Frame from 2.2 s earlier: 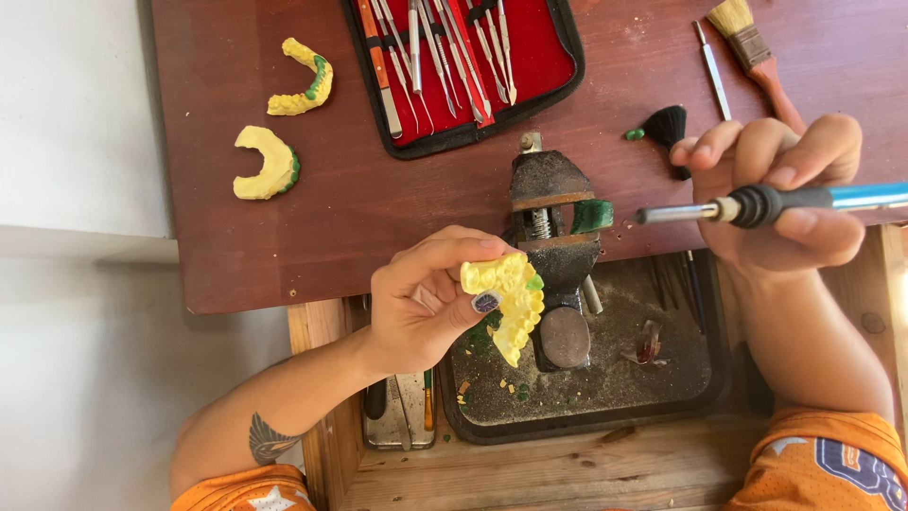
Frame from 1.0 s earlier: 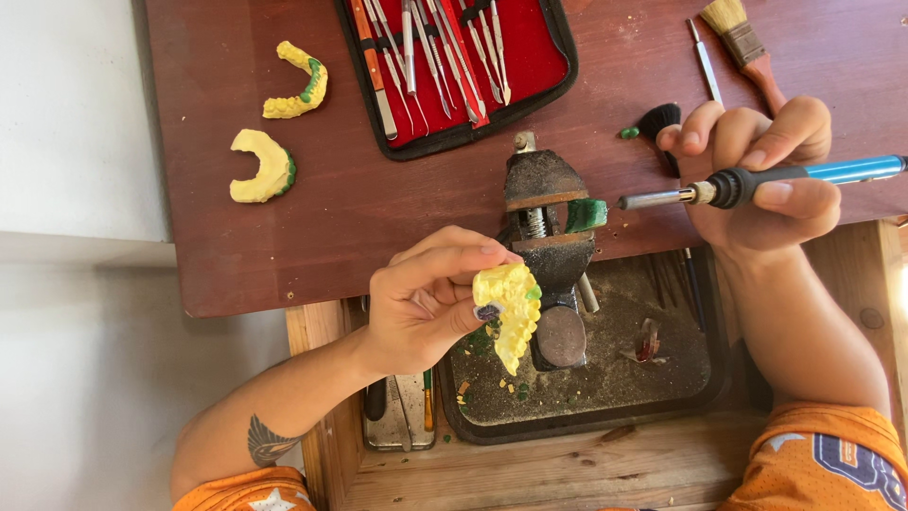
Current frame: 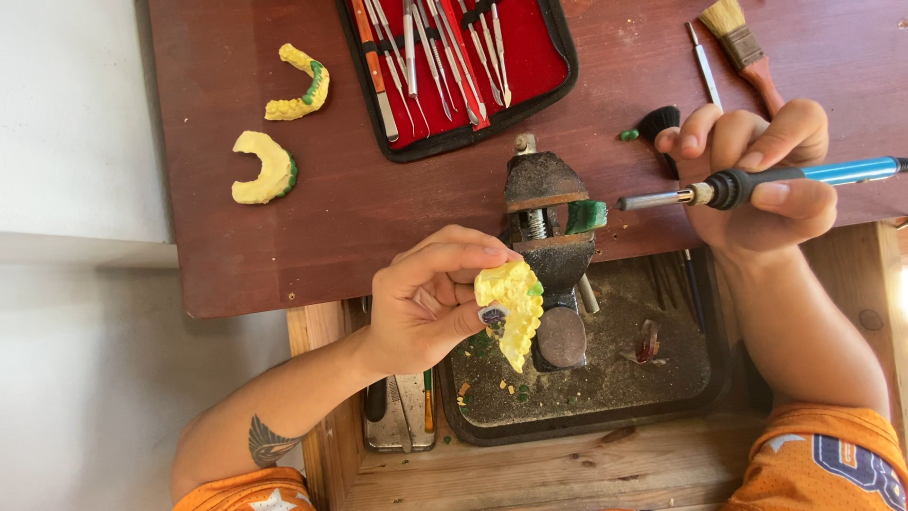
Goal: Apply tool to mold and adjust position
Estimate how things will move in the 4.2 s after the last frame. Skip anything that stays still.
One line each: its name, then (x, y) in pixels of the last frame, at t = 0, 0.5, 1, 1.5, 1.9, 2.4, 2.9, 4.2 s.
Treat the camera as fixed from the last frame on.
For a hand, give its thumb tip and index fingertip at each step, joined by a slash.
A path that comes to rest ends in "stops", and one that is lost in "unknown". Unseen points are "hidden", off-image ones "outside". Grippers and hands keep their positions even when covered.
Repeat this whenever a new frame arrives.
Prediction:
blue-handled soldering iron: (758, 185) (759, 184) (760, 184) (768, 187) (723, 280) (715, 275) stops
right hand: (764, 195)/(760, 165) (768, 194)/(760, 164) (768, 193)/(761, 164) (773, 197)/(768, 167) (714, 300)/(723, 268) (704, 291)/(718, 265) stops

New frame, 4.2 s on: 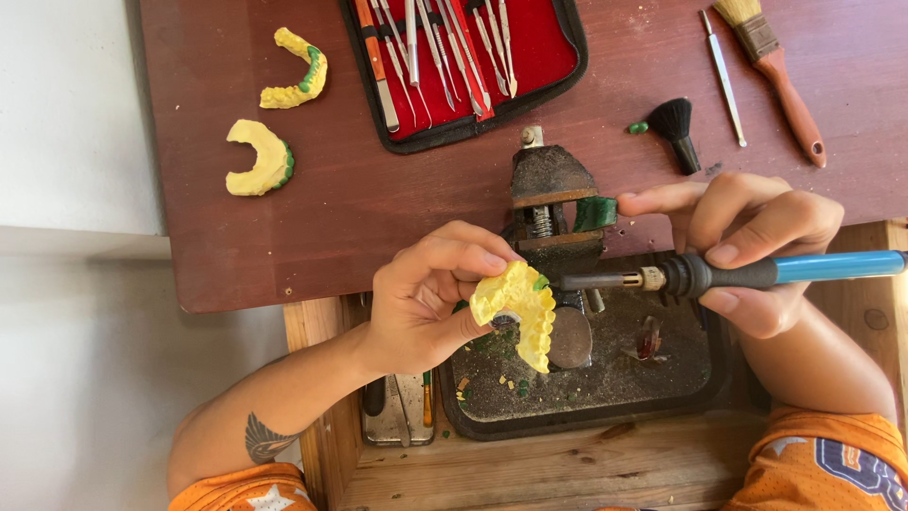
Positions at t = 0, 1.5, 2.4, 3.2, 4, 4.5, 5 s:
blue-handled soldering iron: (724, 274) (726, 268) (738, 264) (787, 169) (778, 178) stops
right hand: (715, 292)/(728, 261) (718, 291)/(729, 256) (728, 287)/(737, 247) (784, 198)/(793, 151) (787, 191)/(777, 163) stops

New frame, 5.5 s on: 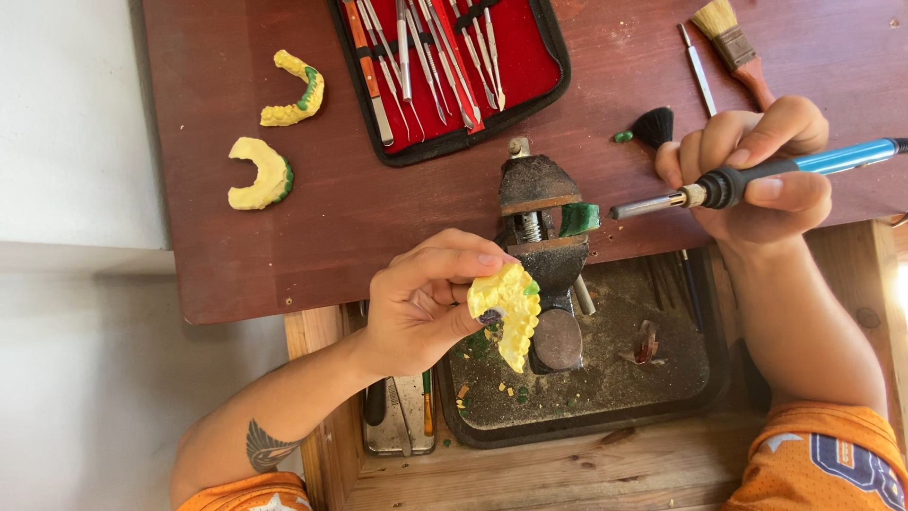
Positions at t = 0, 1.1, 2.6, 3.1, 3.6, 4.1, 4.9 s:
blue-handled soldering iron: (752, 180) (706, 270) (702, 267) stops
left hand: (480, 313)/(492, 265) (487, 327)/(481, 289) stops
right hand: (759, 188)/(748, 166) (699, 290)/(703, 255) (693, 287)/(702, 254) (701, 287)/(708, 250) (694, 285)/(704, 251) stops

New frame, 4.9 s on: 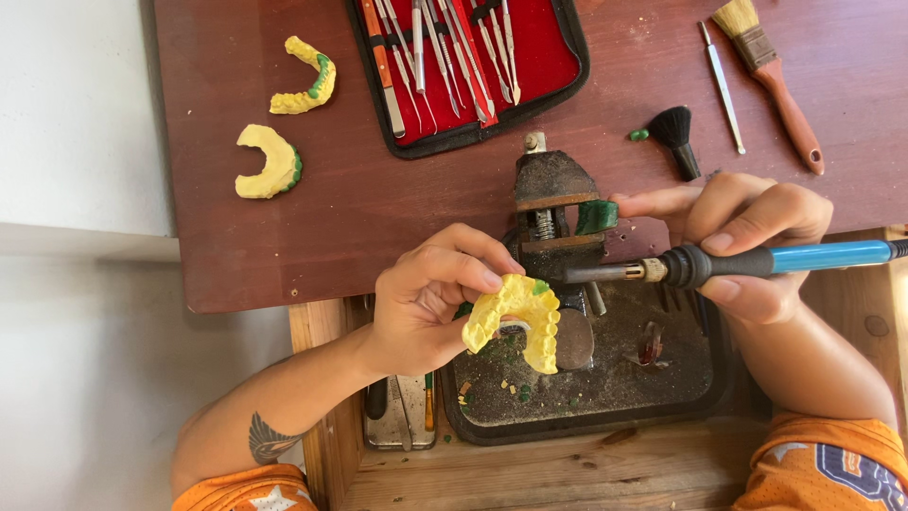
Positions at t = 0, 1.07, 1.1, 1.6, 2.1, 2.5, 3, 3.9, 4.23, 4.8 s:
blue-handled soldering iron: (724, 264) (736, 259) (739, 258) (779, 183) (774, 188) stops
left hand: (498, 324)/(496, 286) (497, 322)/(495, 274) (496, 322)/(495, 270) (489, 311)/(491, 261) (487, 310)/(497, 258) (491, 311)/(505, 271) stops
right hand: (716, 282)/(725, 248) (728, 278)/(733, 242) (732, 276)/(734, 240) (790, 195)/(782, 162) (782, 200)/(770, 169) stops

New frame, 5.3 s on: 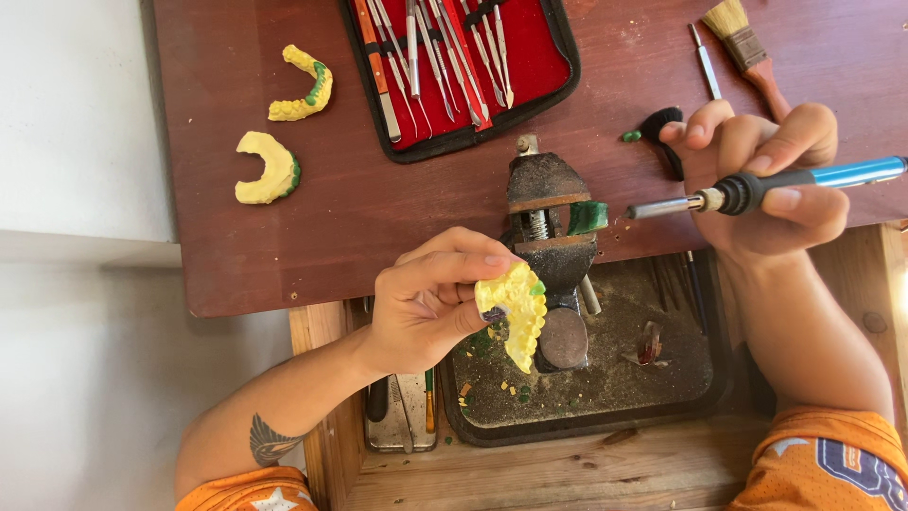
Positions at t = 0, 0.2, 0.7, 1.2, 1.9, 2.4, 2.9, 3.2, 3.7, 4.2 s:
blue-handled soldering iron: (766, 190) (766, 192) (758, 190) (762, 189) (723, 277) stops
right hand: (778, 199)/(766, 169) (774, 203)/(764, 172) (768, 202)/(758, 172) (773, 199)/(760, 170) (712, 296)/(721, 268) (708, 294)/(717, 270) (706, 301)/(716, 273) (703, 296)/(717, 269) (705, 292)/(716, 265) (707, 290)/(723, 262)

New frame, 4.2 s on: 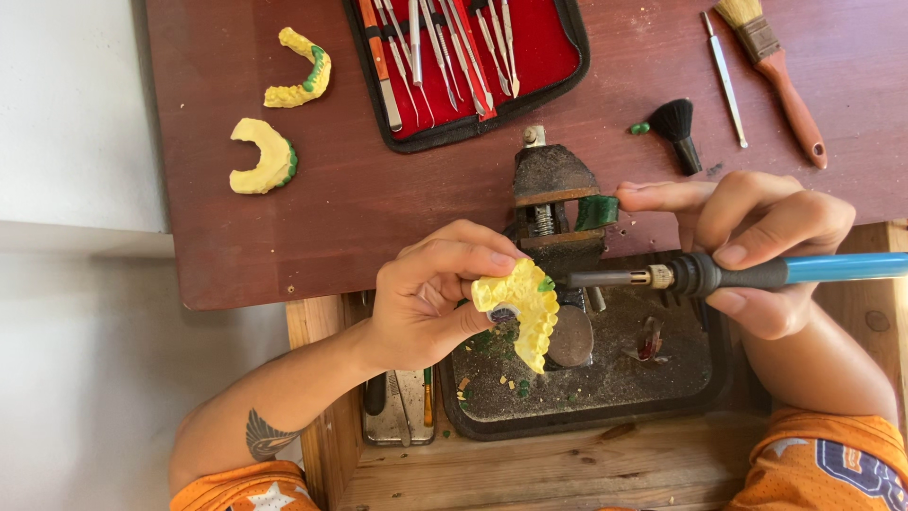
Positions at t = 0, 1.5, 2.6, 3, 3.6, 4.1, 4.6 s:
blue-handled soldering iron: (733, 273) (727, 271) (748, 264) (790, 195) (777, 186) stops
left hand: (492, 316)/(504, 266) (491, 314)/(505, 268) (491, 316)/(500, 271) (491, 319)/(487, 295) (499, 317)/(494, 286) (495, 318)/(504, 290) (498, 319)/(508, 287)
right hand: (719, 290)/(737, 262) (712, 289)/(730, 262) (740, 282)/(751, 248) (802, 210)/(796, 173) (785, 199)/(775, 166) stops

